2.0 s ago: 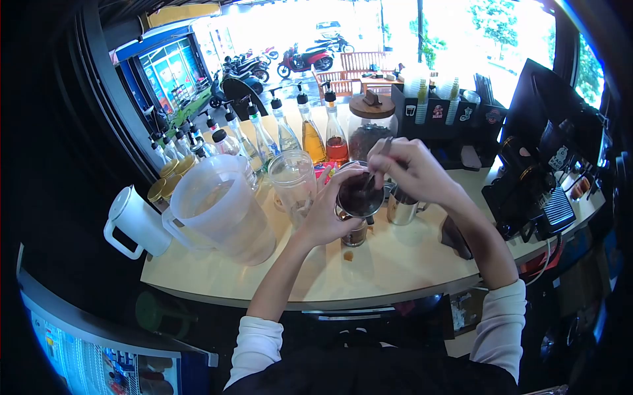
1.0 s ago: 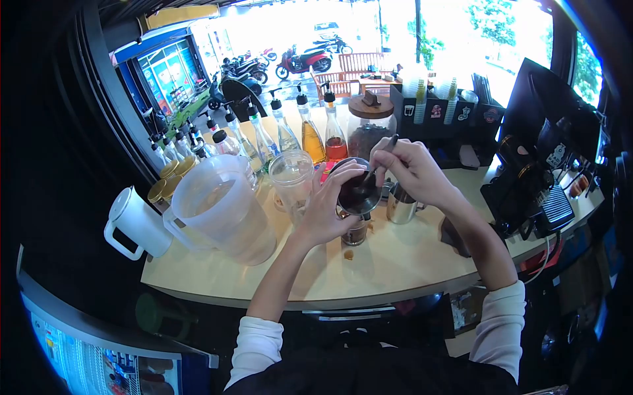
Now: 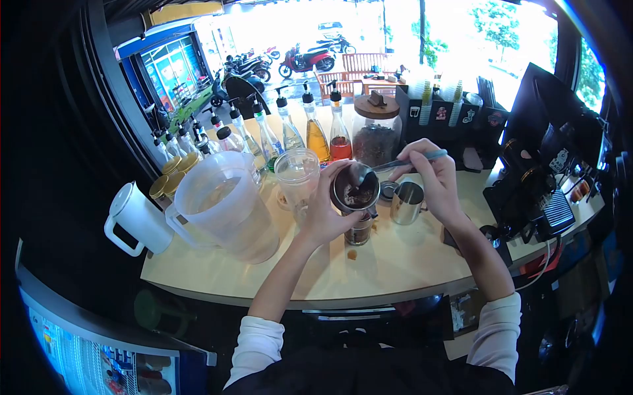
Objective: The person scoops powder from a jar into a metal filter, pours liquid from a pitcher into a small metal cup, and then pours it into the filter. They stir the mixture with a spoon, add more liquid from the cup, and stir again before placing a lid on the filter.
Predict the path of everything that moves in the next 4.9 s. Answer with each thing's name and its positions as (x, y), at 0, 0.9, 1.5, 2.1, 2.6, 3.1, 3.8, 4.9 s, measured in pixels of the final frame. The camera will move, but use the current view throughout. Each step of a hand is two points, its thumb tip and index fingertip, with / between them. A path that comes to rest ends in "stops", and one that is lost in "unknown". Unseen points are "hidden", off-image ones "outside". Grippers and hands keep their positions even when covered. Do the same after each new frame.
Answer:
metal spoon: (393, 164) (386, 198) (393, 195) (393, 196) (389, 184) (378, 185) (349, 184) (328, 176)
small steel cup with handle and spout: (407, 203) (407, 203) (407, 203) (407, 203) (407, 203) (407, 203) (407, 203) (416, 188)
left hand: (367, 209)/(348, 159) (375, 203)/(361, 163) (377, 204)/(363, 164) (376, 210)/(354, 163) (362, 207)/(341, 161) (366, 211)/(342, 166) (351, 186)/(352, 183) (334, 176)/(334, 171)
right hand: (406, 152)/(396, 157) (386, 210)/(385, 196) (389, 207)/(388, 198) (390, 206)/(386, 194) (391, 186)/(388, 180) (377, 186)/(375, 180) (417, 176)/(413, 167) (434, 175)/(438, 179)

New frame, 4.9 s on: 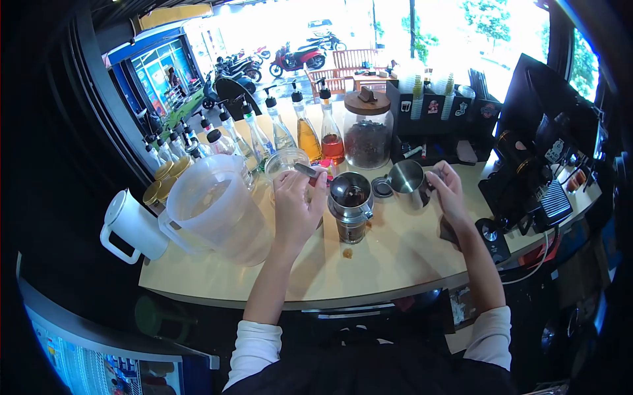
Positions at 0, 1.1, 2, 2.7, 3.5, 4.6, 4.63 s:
metal spoon: (318, 176) (316, 172) (327, 179) (345, 214) stops
small steel cup with handle and spout: (409, 185) (347, 161) (350, 157) (400, 177) (361, 257) (281, 270) (280, 269)
left hand: (324, 175)/(324, 170) (320, 167)/(318, 164) (327, 176)/(328, 170) (344, 216)/(352, 202) (216, 243)/(188, 229) (167, 203)/(179, 195) (167, 202)/(178, 194)
right hand: (428, 170)/(432, 174) (358, 154)/(364, 142) (363, 159)/(361, 148) (418, 152)/(425, 156) (427, 206)/(427, 207) (295, 245)/(308, 245) (295, 243)/(308, 244)

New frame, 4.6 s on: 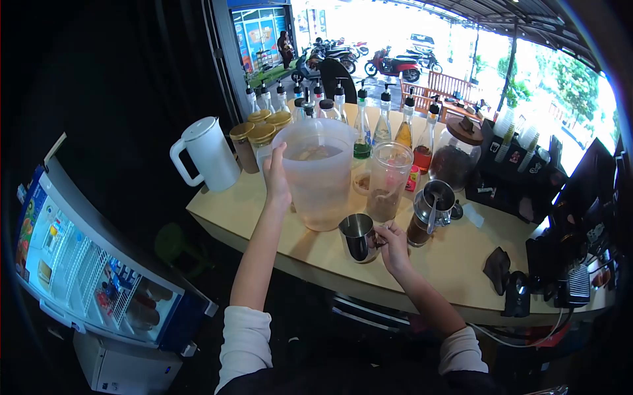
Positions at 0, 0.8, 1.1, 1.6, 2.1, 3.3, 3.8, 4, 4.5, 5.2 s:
small steel cup with handle and spout: (360, 238) (343, 232) (339, 225) (345, 221) (354, 224) (361, 234) (359, 236) (357, 234) (344, 218) (331, 205)
large translucent plastic pitcher: (316, 174) (272, 178) (260, 181) (281, 184) (290, 187) (295, 189) (293, 188) (291, 188) (276, 184) (272, 178)
left hand: (280, 139)/(289, 138) (235, 137)/(243, 131) (227, 140)/(237, 133) (262, 136)/(270, 128) (279, 140)/(286, 129) (285, 143)/(292, 132) (282, 142)/(289, 134) (280, 143)/(287, 133) (257, 140)/(266, 129) (236, 136)/(246, 128)
right hand: (375, 223)/(386, 228) (362, 226)/(368, 235) (361, 219)/(367, 227) (366, 213)/(375, 222) (375, 217)/(381, 225) (381, 230)/(389, 237) (378, 230)/(387, 238) (378, 229)/(385, 236) (365, 212)/(374, 220) (357, 198)/(360, 205)

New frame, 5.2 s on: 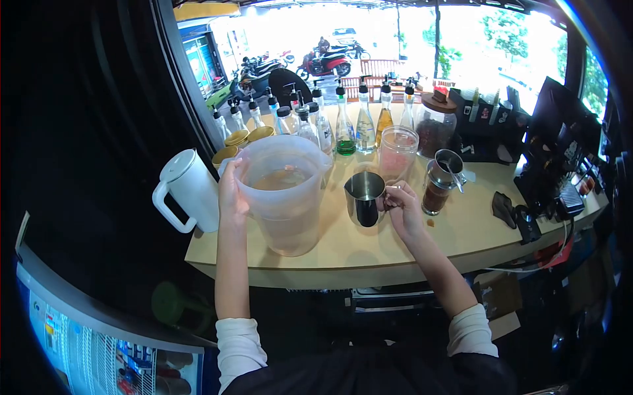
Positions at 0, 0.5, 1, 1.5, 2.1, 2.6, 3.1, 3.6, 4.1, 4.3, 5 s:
small steel cup with handle and spout: (366, 198) (379, 205) (426, 228) (490, 198) (485, 159) (481, 152) (477, 148) (474, 145) stops
large translucent plastic pitcher: (284, 195) (319, 179) (317, 174) stops
left hand: (239, 157)/(243, 147) (273, 142)/(277, 137) (295, 192)/(283, 178) (427, 199)/(422, 180) (451, 182)/(434, 148) (447, 187)/(433, 158) (452, 187)/(437, 157) stops
right hand: (390, 184)/(395, 190) (404, 193)/(411, 197) (450, 219)/(457, 222) (509, 191)/(512, 195) (500, 150)/(505, 153) (494, 139)/(499, 141) (484, 134)/(490, 133) (478, 134)/(486, 132) (477, 132)/(486, 130) stops

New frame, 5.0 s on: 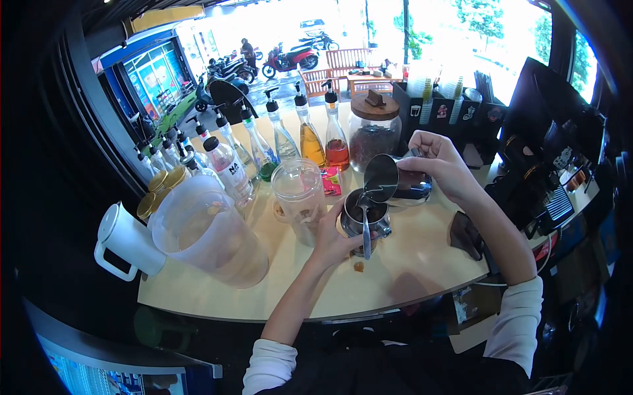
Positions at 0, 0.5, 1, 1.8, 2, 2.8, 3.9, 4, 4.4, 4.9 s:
metal spoon: (366, 230) (366, 230) (355, 216) (345, 200) (345, 200) (343, 202) (355, 214) (356, 214) (364, 222) (377, 226)
small steel cup with handle and spout: (397, 181) (412, 177) (417, 181) (412, 180) (417, 179) (408, 171) (427, 216) (424, 218) (416, 218) (416, 215)
left hand: (376, 234)/(359, 194) (372, 236)/(344, 193) (360, 216)/(365, 204) (346, 199)/(348, 188) (344, 198)/(347, 188) (342, 200)/(344, 190) (355, 214)/(358, 203) (357, 216)/(361, 204) (358, 226)/(362, 217) (373, 228)/(379, 219)
right hand: (400, 159)/(418, 155) (414, 156)/(429, 153) (419, 158)/(435, 155) (411, 156)/(428, 151) (415, 153)/(433, 150) (406, 148)/(423, 144) (439, 199)/(447, 200) (436, 202)/(445, 205) (429, 208)/(434, 211) (426, 218)/(435, 199)

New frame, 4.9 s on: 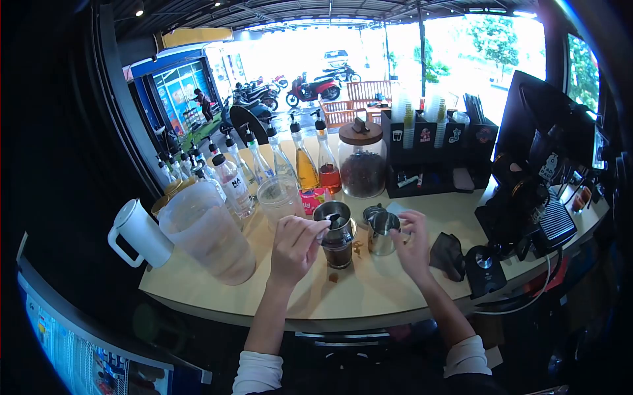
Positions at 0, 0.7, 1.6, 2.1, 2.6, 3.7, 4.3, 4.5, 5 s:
metal drip coffee filter: (333, 222) (333, 222) (333, 222) (333, 220) (331, 211) stops
metal spoon: (325, 226) (349, 214) (343, 218) (343, 213) (345, 210) (348, 210) (340, 198) stops
left hand: (325, 229)/(327, 220) (328, 239)/(307, 202) (340, 239)/(325, 205) (346, 233)/(328, 202) (339, 231)/(328, 188) (330, 233)/(330, 184) stops
right hand: (391, 231)/(400, 213) (355, 224)/(348, 213) (348, 229)/(341, 219) (352, 222)/(347, 217) (355, 219)/(351, 214) (368, 211)/(346, 206) (353, 188)/(344, 190) (351, 190)/(341, 195) (347, 191)/(341, 191)

